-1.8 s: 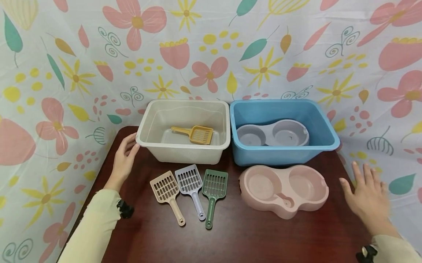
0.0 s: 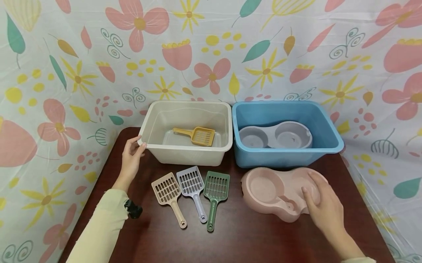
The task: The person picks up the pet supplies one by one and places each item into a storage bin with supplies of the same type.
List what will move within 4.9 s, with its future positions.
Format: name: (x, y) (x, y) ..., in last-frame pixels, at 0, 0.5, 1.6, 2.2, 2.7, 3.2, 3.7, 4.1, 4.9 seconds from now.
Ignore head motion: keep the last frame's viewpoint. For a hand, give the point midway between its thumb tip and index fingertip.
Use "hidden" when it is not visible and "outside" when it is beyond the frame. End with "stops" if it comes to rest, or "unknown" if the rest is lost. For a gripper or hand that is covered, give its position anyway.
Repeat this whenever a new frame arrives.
right hand: (313, 180) (292, 186) (249, 197) (240, 204) (231, 209) (225, 210) (222, 210) (222, 210) (226, 210)

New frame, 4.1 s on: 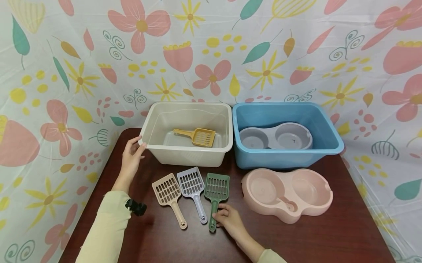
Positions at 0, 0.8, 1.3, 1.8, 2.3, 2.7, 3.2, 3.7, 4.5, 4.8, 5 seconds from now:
green litter scoop: (216, 193) (217, 193) (217, 191) (217, 190) (218, 189) (218, 186) (218, 177) (219, 163) (216, 144) (216, 136) (216, 132)
right hand: (222, 211) (226, 211) (227, 210) (229, 210) (231, 210) (231, 209) (231, 201) (231, 185) (228, 163) (228, 154) (228, 149)

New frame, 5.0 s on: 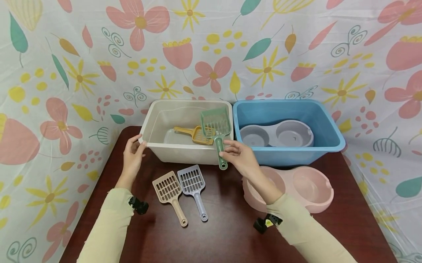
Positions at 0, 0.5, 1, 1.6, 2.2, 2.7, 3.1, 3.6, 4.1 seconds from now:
green litter scoop: (216, 130) (215, 121) (213, 116) (210, 115) (210, 119) (201, 137) stops
right hand: (228, 147) (227, 137) (223, 129) (219, 127) (218, 129) (219, 129) (219, 127) (219, 130) (217, 139)

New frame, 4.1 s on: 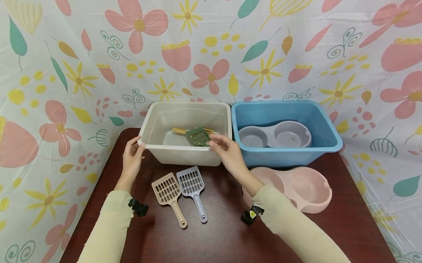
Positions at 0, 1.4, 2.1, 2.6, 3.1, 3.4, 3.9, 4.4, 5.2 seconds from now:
right hand: (215, 140) (216, 169) (214, 183) (213, 192) (211, 199) (209, 203) (207, 205) stops

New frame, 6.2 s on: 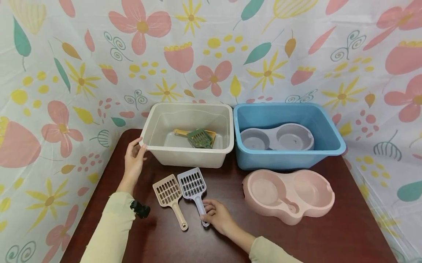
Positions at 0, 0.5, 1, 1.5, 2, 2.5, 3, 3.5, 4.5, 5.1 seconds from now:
lavender litter scoop: (194, 188) (193, 188) (192, 187) (191, 184) (189, 176) (190, 165) (191, 153) (190, 142) (194, 126) (201, 119)
right hand: (208, 210) (207, 211) (207, 212) (207, 208) (207, 200) (208, 191) (209, 178) (207, 166) (209, 143) (213, 135)

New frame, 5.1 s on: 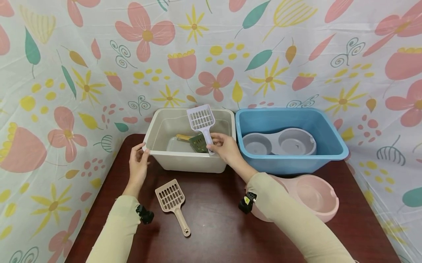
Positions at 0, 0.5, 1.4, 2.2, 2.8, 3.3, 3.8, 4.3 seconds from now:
lavender litter scoop: (203, 123) (206, 123) (202, 134) (202, 143) stops
right hand: (215, 140) (216, 137) (217, 138) (217, 136) (212, 142) (204, 157) (200, 172) (196, 185)

